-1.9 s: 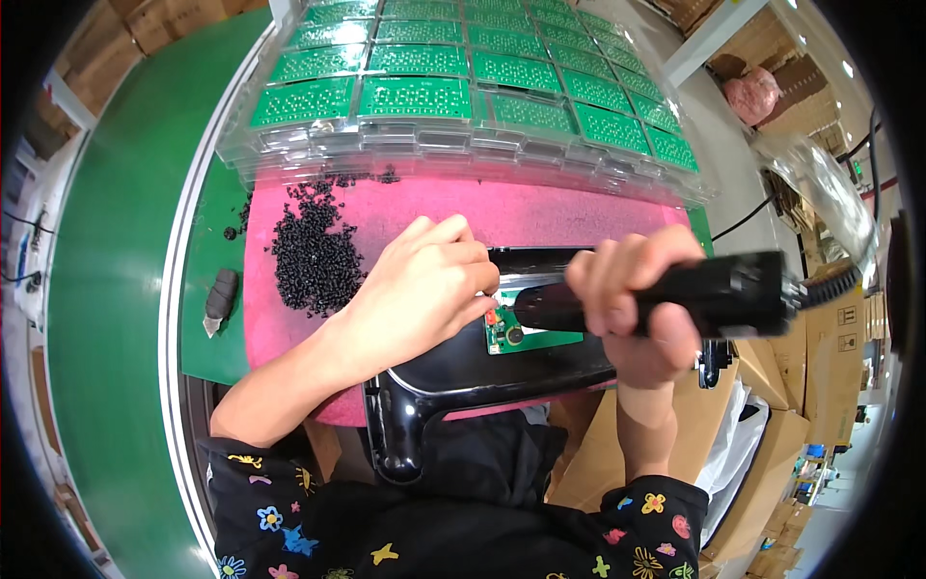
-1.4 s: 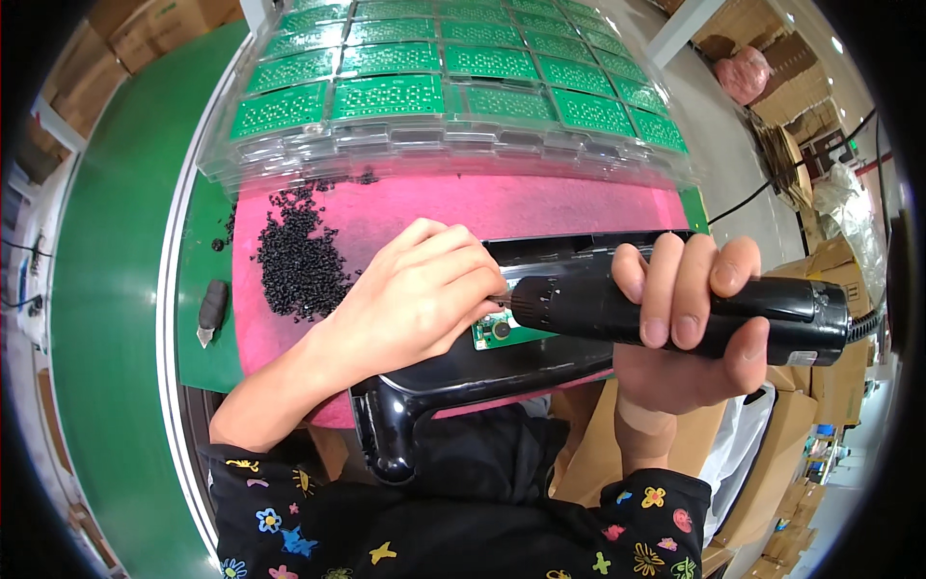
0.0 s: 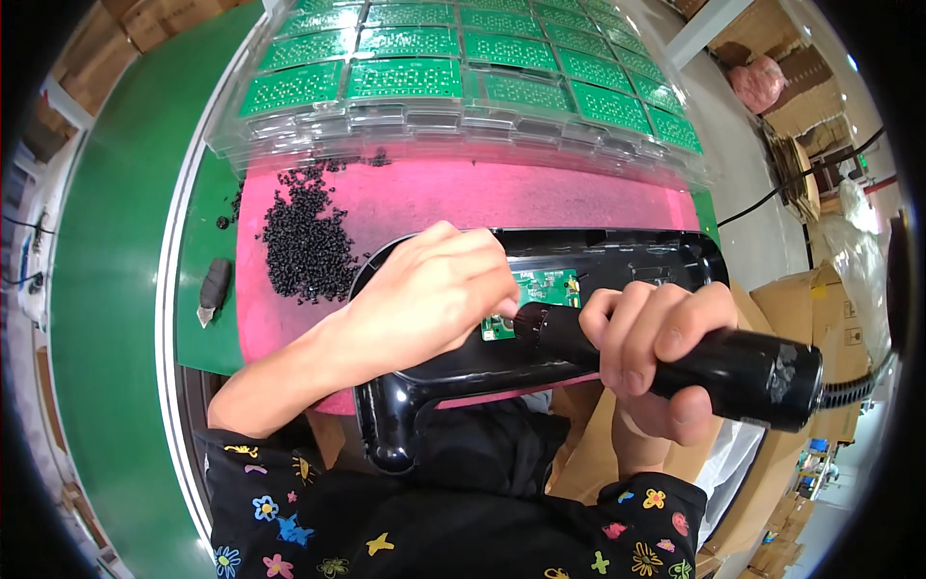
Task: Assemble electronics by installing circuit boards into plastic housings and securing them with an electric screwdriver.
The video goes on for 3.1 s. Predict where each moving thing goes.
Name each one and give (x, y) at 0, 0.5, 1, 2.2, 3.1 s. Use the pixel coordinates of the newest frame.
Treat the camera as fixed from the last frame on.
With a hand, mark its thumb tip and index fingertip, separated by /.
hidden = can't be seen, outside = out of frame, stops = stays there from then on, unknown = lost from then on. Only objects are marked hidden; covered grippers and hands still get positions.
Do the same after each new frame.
black electric screwdriver: (668, 359) (650, 354) (632, 347) (695, 362) (711, 320)
black plastic housing: (543, 297) (497, 317) (467, 350) (557, 332) (578, 315)
left hand: (497, 310)/(497, 296) (499, 274)/(497, 262) (496, 299)/(500, 284) (501, 333)/(500, 303) (477, 264)/(453, 230)
right hand: (693, 421)/(686, 341) (601, 406)/(609, 334) (550, 443)/(557, 352) (760, 460)/(747, 359) (719, 340)/(697, 293)

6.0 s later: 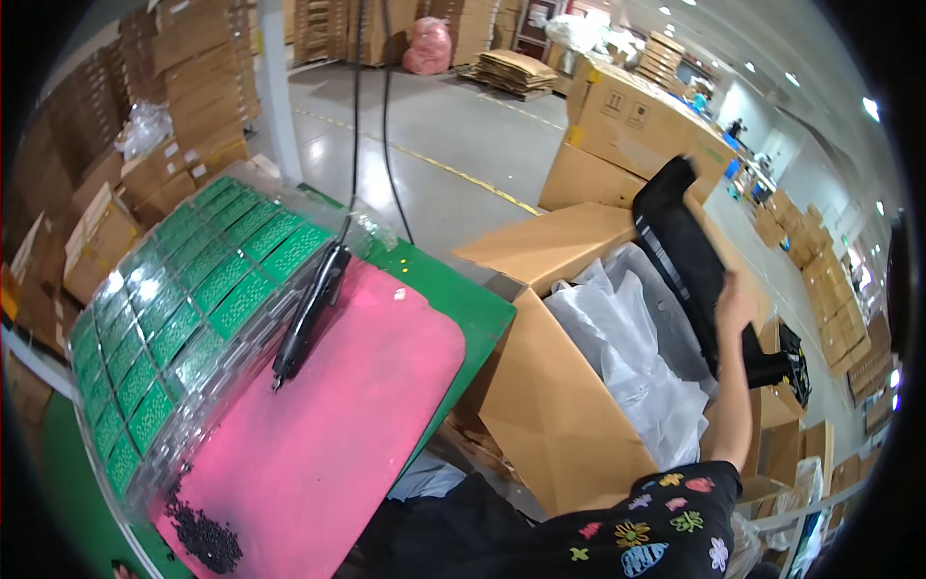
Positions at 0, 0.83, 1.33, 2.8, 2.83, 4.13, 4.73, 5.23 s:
black electric screwdriver: (311, 311) (311, 311) (311, 311) (311, 311) (311, 311) (311, 311) (311, 311) (262, 327)
black plastic housing: (692, 268) (335, 482) (339, 465) (304, 493) stops
green circuit board: hidden (153, 356) (165, 348) (299, 504) (299, 502) (289, 489) (275, 499) (275, 499)
left hand: (136, 576)/(120, 568) (286, 559)/(277, 555) (258, 484)/(252, 468) (316, 537)/(284, 492) (314, 534)/(281, 489) (310, 533)/(272, 491) (208, 514)/(195, 503) (200, 512)/(195, 504)
right hand: (727, 275)/(728, 275) (455, 433)/(460, 437) (195, 331)/(154, 311) (377, 491)/(330, 453) (378, 492)/(323, 449) (355, 469)/(311, 439) (348, 279)/(330, 240) (239, 337)/(242, 296)

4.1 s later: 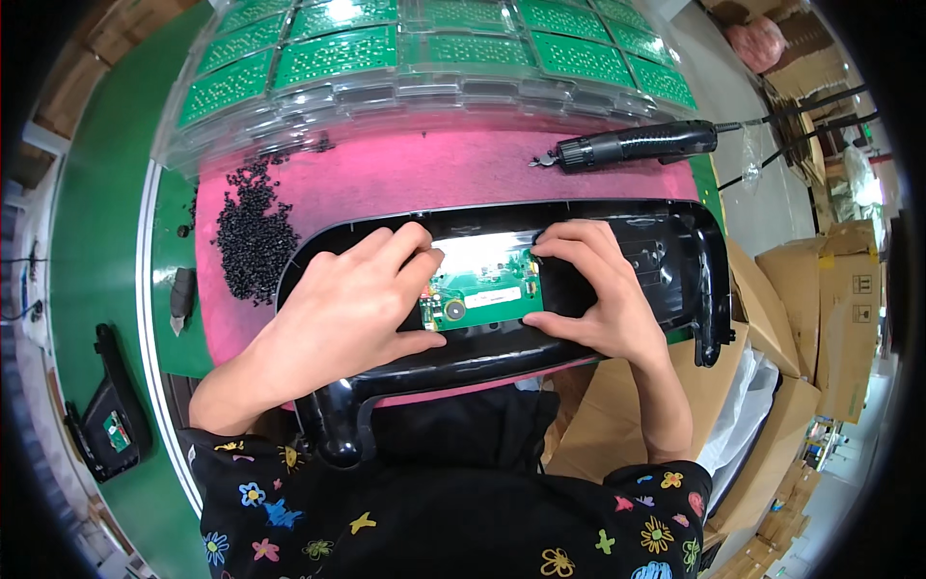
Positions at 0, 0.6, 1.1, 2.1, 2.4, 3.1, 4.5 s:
black electric screwdriver: (634, 145) (634, 145) (642, 116) (645, 291) (632, 321) (626, 276) (658, 227)
green circuit board: (482, 287) (461, 289) (461, 289) (461, 289) (461, 289) (461, 289) (473, 278)
left hand: (420, 336)/(433, 259) (299, 210)/(295, 186) (285, 198)/(289, 185) (432, 264)/(431, 242) (436, 279)/(437, 265) (442, 291)/(445, 252) (428, 302)/(427, 288)
right hand: (538, 317)/(541, 252) (700, 169)/(723, 128) (616, 94)/(636, 65) (829, 328)/(796, 209) (759, 447)/(753, 270) (764, 342)/(723, 175) (614, 228)/(611, 176)

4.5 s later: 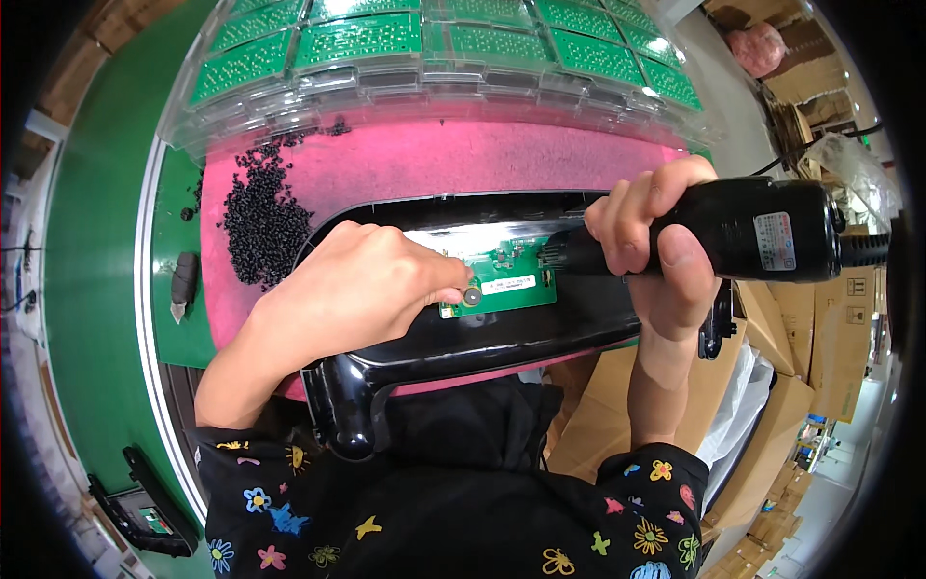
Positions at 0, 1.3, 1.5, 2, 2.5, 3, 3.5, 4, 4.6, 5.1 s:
black electric screwdriver: (694, 236) (676, 361) (636, 300) (597, 243) (581, 200) (667, 338) (621, 335) (567, 360) (677, 392) (696, 398)
black plastic housing: (506, 297) (506, 297) (471, 316) (460, 310) (484, 308) (489, 314) (489, 312) (482, 303) (516, 290) (516, 290)
left hand: (452, 301)/(450, 287) (462, 262)/(473, 246) (438, 203)/(416, 203) (433, 209)/(429, 202) (431, 243)/(430, 234) (464, 276)/(468, 253) (449, 235)/(414, 242) (464, 273)/(450, 254) (472, 311)/(466, 285) (476, 329)/(473, 301)
right hand: (662, 238)/(655, 185) (759, 470)/(769, 342) (659, 334)/(643, 229) (524, 314)/(538, 220) (493, 264)/(480, 174) (774, 438)/(777, 314) (560, 420)/(569, 302) (479, 448)/(477, 361) (720, 509)/(743, 374) (753, 510)/(771, 412)

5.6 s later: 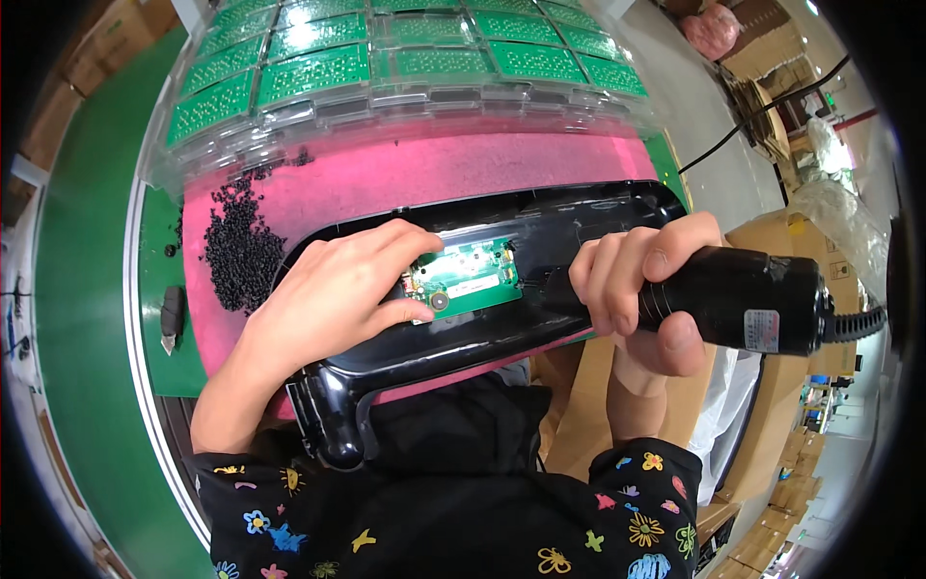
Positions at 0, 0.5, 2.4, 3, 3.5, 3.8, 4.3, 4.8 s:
black electric screwdriver: (680, 297) (656, 267) (585, 137) stops
black plastic housing: hidden hidden hidden hidden hidden hidden (753, 381) (853, 424)
white plastic wrapping: (723, 398) (723, 398) (669, 409) (688, 413) (684, 416) (691, 408) (734, 427) (775, 421)
right hand: (676, 334)/(664, 250) (596, 322)/(588, 241) (693, 383)/(701, 385) (706, 370)/(713, 353) (699, 398)/(692, 393) (701, 404)/(700, 387) (774, 411)/(754, 409) unknown

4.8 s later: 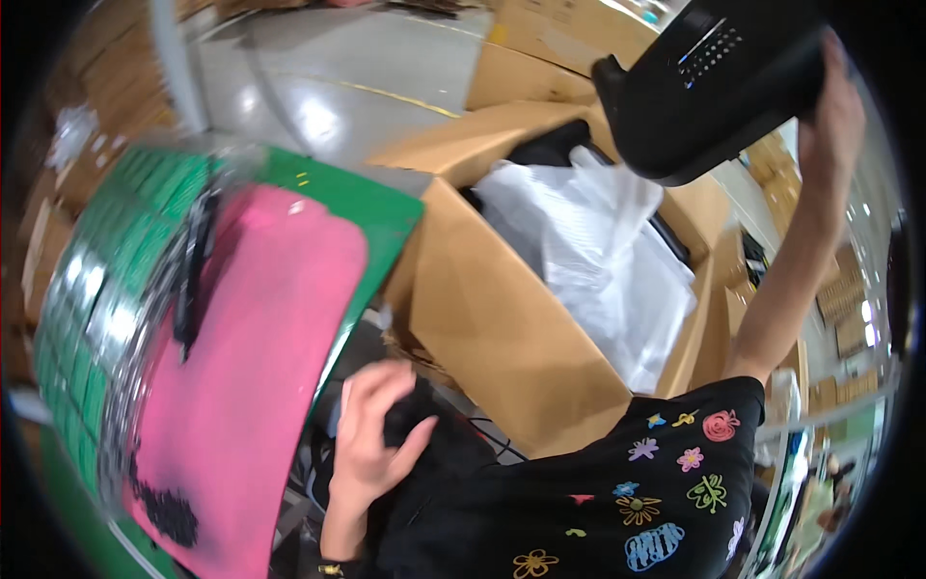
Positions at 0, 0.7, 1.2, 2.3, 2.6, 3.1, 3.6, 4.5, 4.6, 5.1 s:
black plastic housing: (716, 80) (264, 399) (240, 389) (242, 404) (251, 411) (252, 398) (251, 400) (191, 426) stops
green circuit board: hidden (85, 302) (85, 302) (85, 302) (85, 302) (85, 302) (103, 281) (224, 419) (236, 424) (245, 422)
left hand: (430, 418)/(410, 381) (248, 519)/(235, 490) (187, 492)/(163, 481) (201, 429)/(190, 417) (204, 416)/(193, 400) (208, 424)/(194, 413) (204, 410)/(196, 415) (224, 469)/(173, 434) (235, 474)/(188, 441) (253, 479)/(207, 457)

